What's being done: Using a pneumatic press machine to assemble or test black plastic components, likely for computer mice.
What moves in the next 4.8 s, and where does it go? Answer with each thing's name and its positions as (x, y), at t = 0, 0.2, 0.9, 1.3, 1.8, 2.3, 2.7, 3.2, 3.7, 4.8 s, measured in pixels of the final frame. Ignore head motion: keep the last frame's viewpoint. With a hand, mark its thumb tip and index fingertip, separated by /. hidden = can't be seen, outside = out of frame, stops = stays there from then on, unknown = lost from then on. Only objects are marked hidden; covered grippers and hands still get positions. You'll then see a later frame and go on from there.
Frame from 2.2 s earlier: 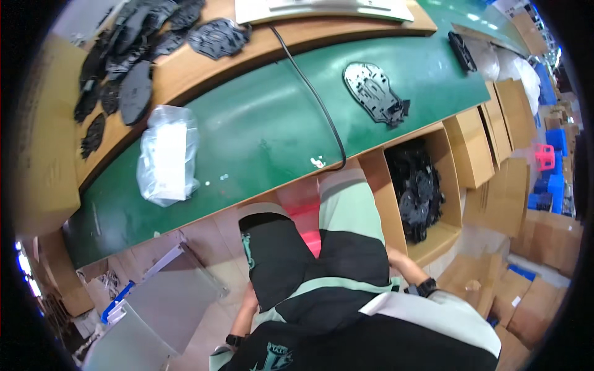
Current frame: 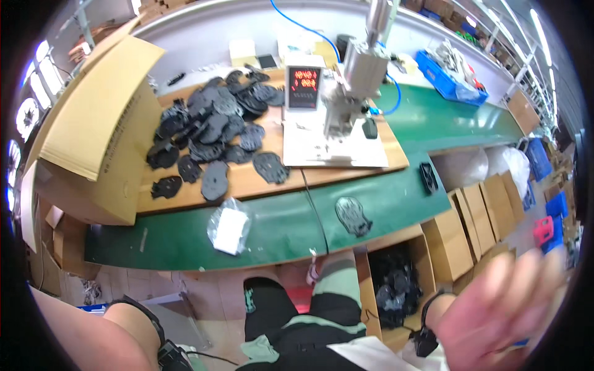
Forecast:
black plastic mouse base plate: (353, 216) (353, 216) (353, 216) (353, 216) (353, 216) (353, 216) (353, 216) (353, 216) (353, 216) (347, 199)

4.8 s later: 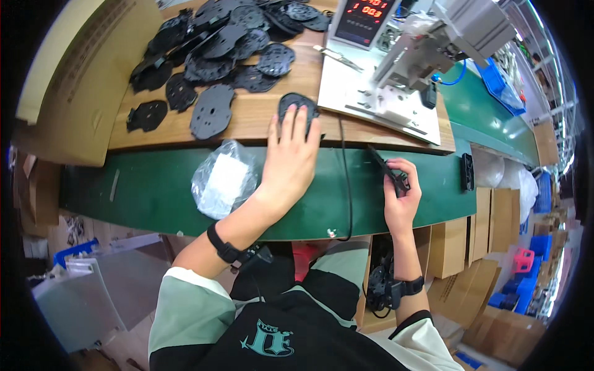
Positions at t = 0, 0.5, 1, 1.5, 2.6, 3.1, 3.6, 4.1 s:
black plastic mouse base plate: (388, 171) (366, 175) (363, 163) (358, 163) (407, 108) (397, 107) stops
black plastic mouse base plate: (297, 108) (301, 113) (298, 120) (298, 120) (301, 99) stops
clear plastic bag with white labels: (225, 182) (225, 182) (221, 185) (176, 169) (167, 180) stops
left hand: (304, 147)/(311, 121) (310, 137)/(314, 102) (221, 187)/(218, 161) (177, 174)/(174, 148) (302, 118)/(304, 97) (302, 121)/(306, 102) stops
right hand: (387, 181)/(389, 167) (370, 180)/(372, 162) (360, 164)/(362, 148) (354, 163)/(358, 147) (403, 120)/(402, 104) (402, 124)/(393, 104) (396, 122)/(390, 103) (396, 123)/(391, 100)

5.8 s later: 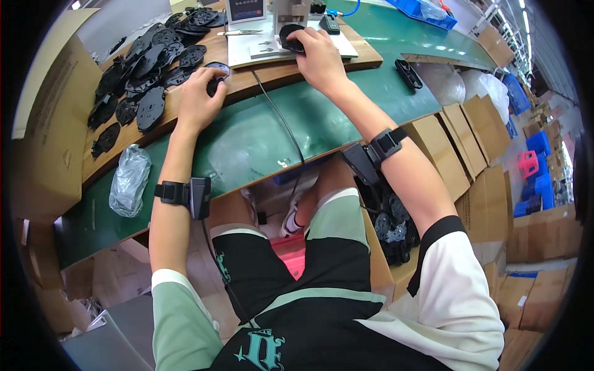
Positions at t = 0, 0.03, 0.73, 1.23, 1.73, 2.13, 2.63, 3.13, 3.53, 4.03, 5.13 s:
black plastic mouse base plate: (291, 38) (292, 37) (293, 36) (294, 36) (293, 37) (295, 38) (299, 39) (315, 86) (391, 145) (404, 227) hidden
black plastic mouse base plate: (216, 76) (217, 76) (219, 77) (219, 77) (218, 78) (219, 79) (219, 78) (219, 76) (218, 78) (211, 76) (229, 84)
black plastic mouse base plate: (192, 57) (192, 57) (192, 57) (192, 57) (192, 57) (192, 57) (192, 57) (192, 57) (192, 57) (192, 57) (198, 67)
left hand: (222, 83)/(222, 74) (223, 83)/(222, 74) (229, 88)/(227, 75) (227, 87)/(226, 76) (227, 86)/(226, 75) (226, 85)/(225, 75) (227, 86)/(226, 76) (226, 84)/(226, 74) (221, 85)/(220, 75) (200, 74)/(201, 63) (202, 84)/(195, 65)
right hand: (299, 51)/(290, 38) (300, 51)/(291, 38) (302, 55)/(292, 40) (301, 54)/(294, 40) (301, 53)/(293, 40) (300, 56)/(293, 43) (313, 61)/(299, 44) (328, 109)/(317, 90) (392, 168)/(390, 149) (405, 228)/(411, 218) (237, 110)/(227, 104)

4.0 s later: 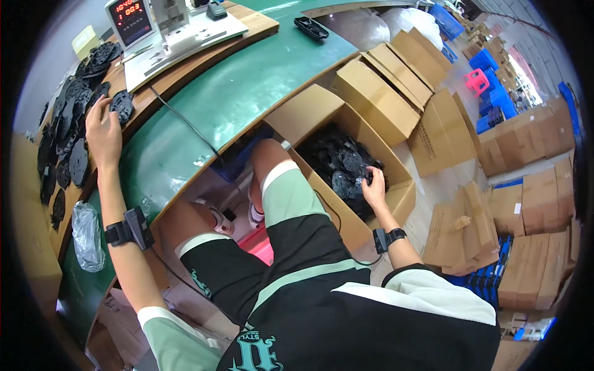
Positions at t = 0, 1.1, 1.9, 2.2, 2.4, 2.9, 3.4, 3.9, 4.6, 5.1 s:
black plastic mouse base plate: (122, 107) (139, 107) (190, 35) (191, 36) (192, 36) (192, 35) (189, 36) (175, 43) (174, 43) (167, 39)
black plastic mouse base plate: (100, 93) (108, 104) (114, 102) (124, 101) (125, 99) (126, 100) (125, 101) (120, 106) (111, 111) (106, 111)
left hand: (111, 109)/(109, 98) (116, 118)/(105, 103) (118, 110)/(110, 101) (125, 111)/(117, 98) (127, 111)/(121, 98) (128, 112)/(121, 98) (128, 113)/(122, 98) (122, 115)/(117, 102) (112, 121)/(104, 98) (104, 116)/(98, 99)
right hand: (365, 180)/(368, 168) (150, 130)/(139, 128) (192, 46)/(183, 41) (196, 46)/(182, 36) (199, 45)/(188, 35) (197, 47)/(187, 37) (198, 46)/(188, 38) (186, 54)/(183, 51) (189, 54)/(184, 52) (180, 64)/(177, 59)

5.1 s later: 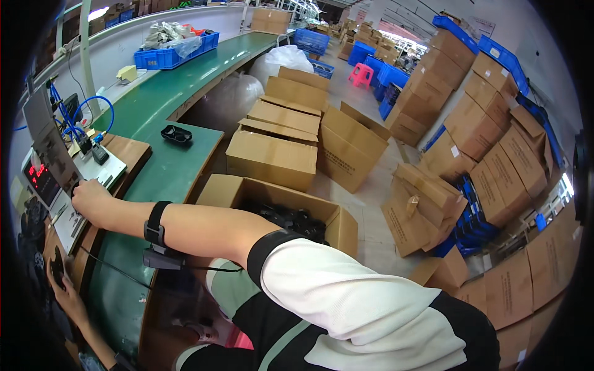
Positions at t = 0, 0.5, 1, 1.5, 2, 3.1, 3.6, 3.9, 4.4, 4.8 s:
black plastic mouse base plate: (75, 189) (77, 186) (81, 192) (220, 214) (302, 243) hidden hidden hidden hidden hidden
black plastic mouse base plate: (58, 269) (52, 267) (53, 276) (59, 248) (84, 195) stops
black plastic mouse base plate: (57, 289) (57, 289) (57, 289) (57, 289) (57, 289) (57, 289) (57, 286) (71, 263) (64, 260) (56, 262)
left hand: (60, 274)/(48, 260) (55, 272)/(44, 257) (56, 280)/(47, 266) (70, 267)/(58, 244) (91, 213)/(93, 190) (91, 207)/(79, 182) (69, 270)/(56, 269) (78, 259)/(68, 259) (68, 257)/(63, 264) (57, 250)/(57, 252)
right hand: (93, 213)/(88, 209) (94, 212)/(88, 204) (93, 195)/(82, 192) (239, 227)/(218, 215) (301, 246)/(298, 240) (103, 205)/(84, 185) (99, 197)/(88, 193) stops

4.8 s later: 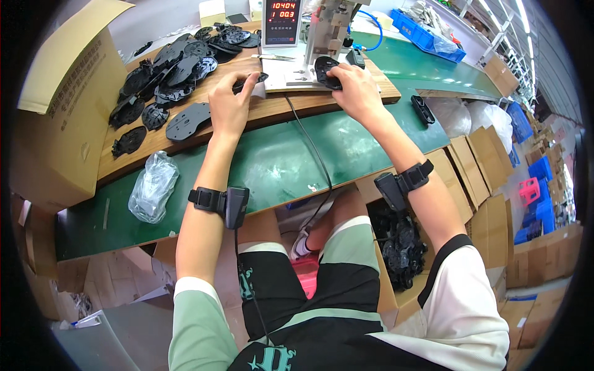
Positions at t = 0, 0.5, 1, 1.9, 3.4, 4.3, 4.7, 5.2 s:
black plastic mouse base plate: (328, 72) (357, 92) (409, 241) hidden hidden hidden hidden hidden
black plastic mouse base plate: (250, 82) (270, 73) (342, 72) (347, 69) (334, 71) (331, 70) (359, 100) (405, 248)
black plastic mouse base plate: hidden hidden hidden hidden (247, 103) (252, 100) (244, 75) (308, 78)
left hand: (259, 76)/(248, 77) (265, 89)/(269, 70) (316, 90)/(336, 76) (324, 82)/(335, 72) (252, 102)/(258, 78) (253, 104)/(250, 87) (245, 81)/(241, 70) (295, 96)/(313, 76)
right hand: (340, 90)/(332, 76) (365, 110)/(358, 89) (406, 242)/(407, 235) (387, 215)/(389, 199) (340, 86)/(334, 75) (341, 82)/(332, 74) (370, 114)/(364, 101) (407, 246)/(407, 237)

